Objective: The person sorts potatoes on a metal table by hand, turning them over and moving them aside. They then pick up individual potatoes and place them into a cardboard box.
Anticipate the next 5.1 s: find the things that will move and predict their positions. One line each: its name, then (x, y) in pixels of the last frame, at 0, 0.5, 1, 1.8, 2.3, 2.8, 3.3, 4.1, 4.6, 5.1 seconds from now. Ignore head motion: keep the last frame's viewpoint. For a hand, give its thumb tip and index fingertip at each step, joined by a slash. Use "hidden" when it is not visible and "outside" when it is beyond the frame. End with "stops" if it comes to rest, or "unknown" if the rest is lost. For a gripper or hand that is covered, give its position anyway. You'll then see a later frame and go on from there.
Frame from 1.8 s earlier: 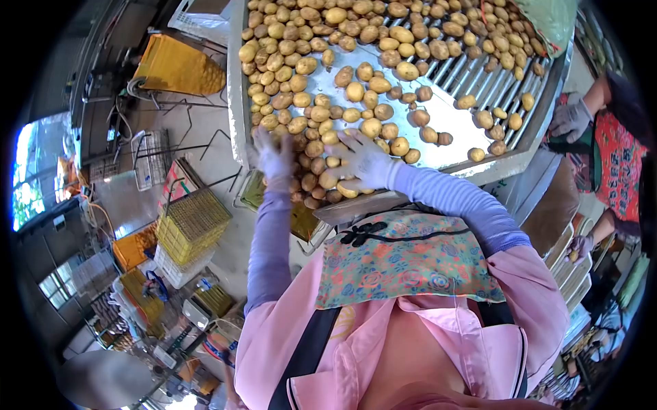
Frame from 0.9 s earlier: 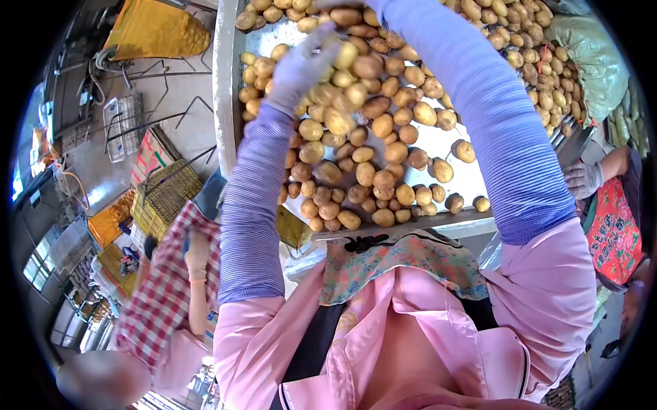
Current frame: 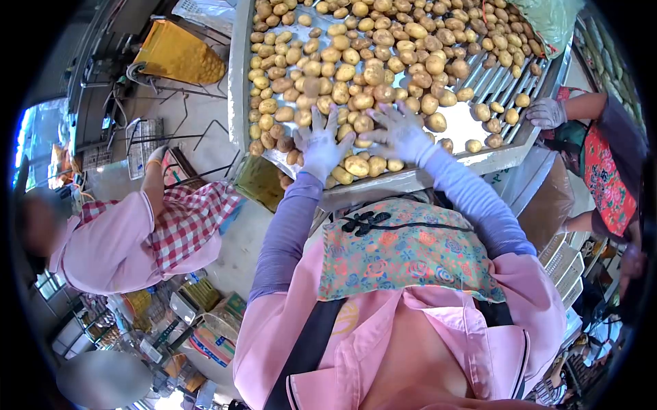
loose yellow-brown potatoes: (354, 128) (315, 156) (362, 112) (332, 129) (365, 101) (322, 152) (376, 96) (321, 133) (380, 38) (394, 82)
left hand: (346, 133)/(332, 108) (287, 140)/(272, 123) (330, 120)/(321, 94) (323, 131)/(309, 109) (368, 97)/(347, 71) (298, 133)/(284, 110) (332, 78)/(313, 64) (304, 118)/(286, 97) (324, 40)/(305, 27) (404, 125)/(415, 100)
right hand: (379, 156)/(368, 137) (351, 176)/(325, 159) (412, 127)/(399, 104) (346, 178)/(334, 171) (392, 72)/(392, 50) (350, 164)/(339, 144) (442, 63)/(447, 43) (328, 165)/(320, 160) (463, 19)/(465, 5) (397, 56)/(395, 34)

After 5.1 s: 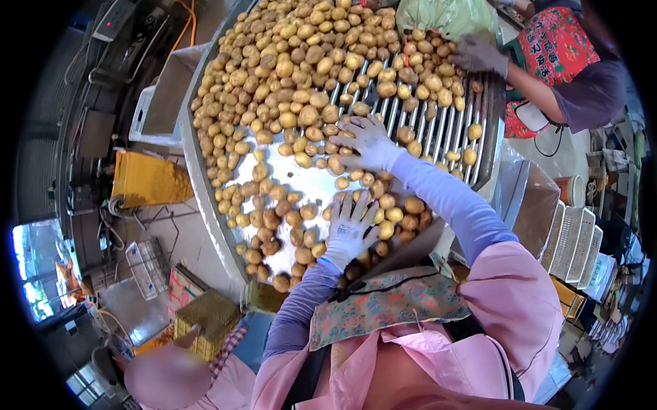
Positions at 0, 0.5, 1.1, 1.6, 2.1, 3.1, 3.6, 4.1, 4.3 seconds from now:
loose yellow-brown potatoes: (349, 190) (305, 263) (298, 216) (312, 229) (352, 236) (317, 243) (330, 226) (344, 244) (317, 261)
left hand: (373, 226)/(374, 199) (286, 279)/(267, 265) (302, 213)/(271, 204) (302, 222)/(286, 205) (330, 270)/(321, 250) (305, 226)/(283, 210) (311, 254)/(294, 237) (319, 281)/(307, 263) (309, 254)/(293, 235)
right hand: (343, 160)/(332, 135) (350, 281)/(329, 272) (374, 114)/(370, 100) (474, 248)/(469, 238) (403, 226)/(398, 196) (344, 278)/(327, 276) (336, 209)/(325, 186) (387, 251)/(363, 237) (344, 278)/(322, 268)

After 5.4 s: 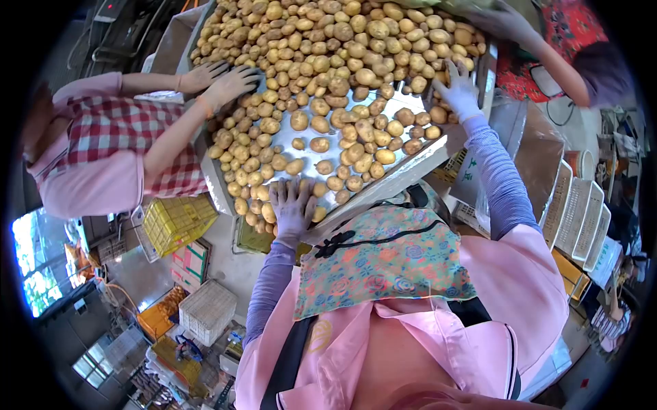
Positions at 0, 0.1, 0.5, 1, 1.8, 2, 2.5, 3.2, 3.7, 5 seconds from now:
loose yellow-brown potatoes: (354, 143) (349, 144) (343, 151) (280, 200) (333, 159) (300, 176) (301, 145) (287, 136) (297, 183) (268, 203)
left hand: (314, 196)/(308, 177) (301, 203)/(295, 185) (315, 168)/(303, 154) (270, 176)/(251, 164) (319, 182)/(312, 163) (284, 203)/(277, 185) (296, 157)/(286, 146) (251, 111)/(239, 105) (275, 211)/(261, 198) (254, 208)/(243, 195)
right hand: (433, 78)/(445, 53) (418, 88)/(434, 62) (383, 148)/(367, 120) (315, 212)/(299, 204) (360, 163)/(347, 143) (334, 192)/(319, 179) (280, 88)/(275, 80) (270, 95)/(264, 83) (332, 187)/(299, 168) (298, 222)/(268, 214)

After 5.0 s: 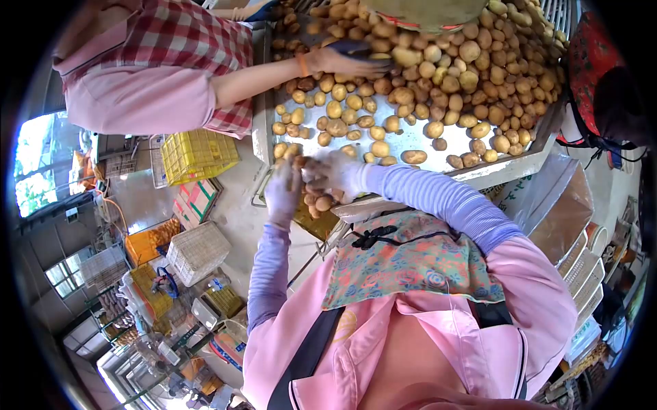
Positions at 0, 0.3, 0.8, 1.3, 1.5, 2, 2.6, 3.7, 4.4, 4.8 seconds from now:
loose yellow-brown potatoes: (318, 169) (364, 149) (385, 148) (366, 147) (373, 158) (364, 156) (369, 139) (384, 130) (378, 165) (378, 137)
left hand: (303, 170)/(294, 153) (332, 148)/(309, 132) (362, 154)/(347, 130) (366, 132)/(346, 111) (356, 175)/(348, 151) (365, 177)/(362, 153) (377, 154)/(373, 132) (383, 146)/(372, 124) (356, 171)/(349, 149) (383, 145)/(372, 123)
right hand: (343, 197)/(315, 179) (386, 161)/(374, 148) (419, 169)/(404, 144) (384, 184)/(373, 178) (404, 179)/(391, 166) (386, 195)/(379, 190) (396, 186)/(383, 177) (390, 184)/(383, 175) (414, 180)/(401, 160) (373, 195)/(368, 184)

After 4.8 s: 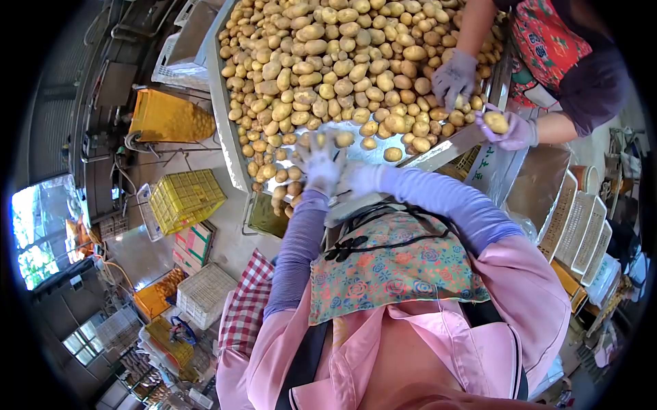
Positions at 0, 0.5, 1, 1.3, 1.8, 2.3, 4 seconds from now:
loose yellow-brown potatoes: (334, 143) (357, 144) (329, 172) (327, 144) (331, 146) (312, 177) (345, 156)
left hand: (339, 149)/(325, 132) (336, 141)/(320, 121) (307, 176)/(298, 158) (349, 160)/(333, 139) (315, 133)/(297, 118) (304, 170)/(295, 150) (335, 182)/(333, 163)
right hand: (344, 198)/(337, 189) (379, 144)/(368, 119) (364, 177)/(351, 175) (368, 176)/(351, 173) (340, 197)/(325, 189) (331, 190)/(313, 177) (373, 165)/(366, 158)

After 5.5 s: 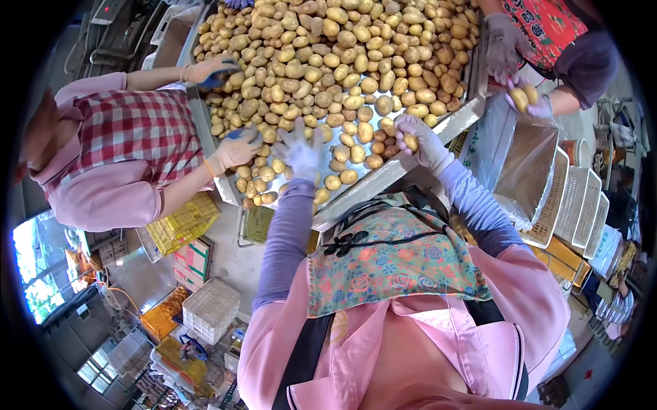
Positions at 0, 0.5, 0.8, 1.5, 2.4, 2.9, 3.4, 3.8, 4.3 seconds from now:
loose yellow-brown potatoes: (334, 143) (306, 170) (342, 143) (314, 131) (304, 173) (322, 127) (338, 137) (284, 176) (319, 121)
left hand: (322, 134)/(305, 120) (295, 159)/(279, 142) (337, 158)/(330, 141) (328, 167)/(317, 152) (283, 203)/(269, 186) (315, 163)/(304, 137) (329, 153)/(319, 139) (279, 196)/(269, 176) (312, 122)/(290, 105)
right hand: (402, 118)/(398, 123) (518, 154)/(524, 146) (412, 137)/(402, 114) (304, 106)/(299, 98) (340, 179)/(320, 136) (375, 112)/(370, 93) (372, 143)/(361, 104) (307, 186)/(293, 157) (356, 129)/(346, 95)

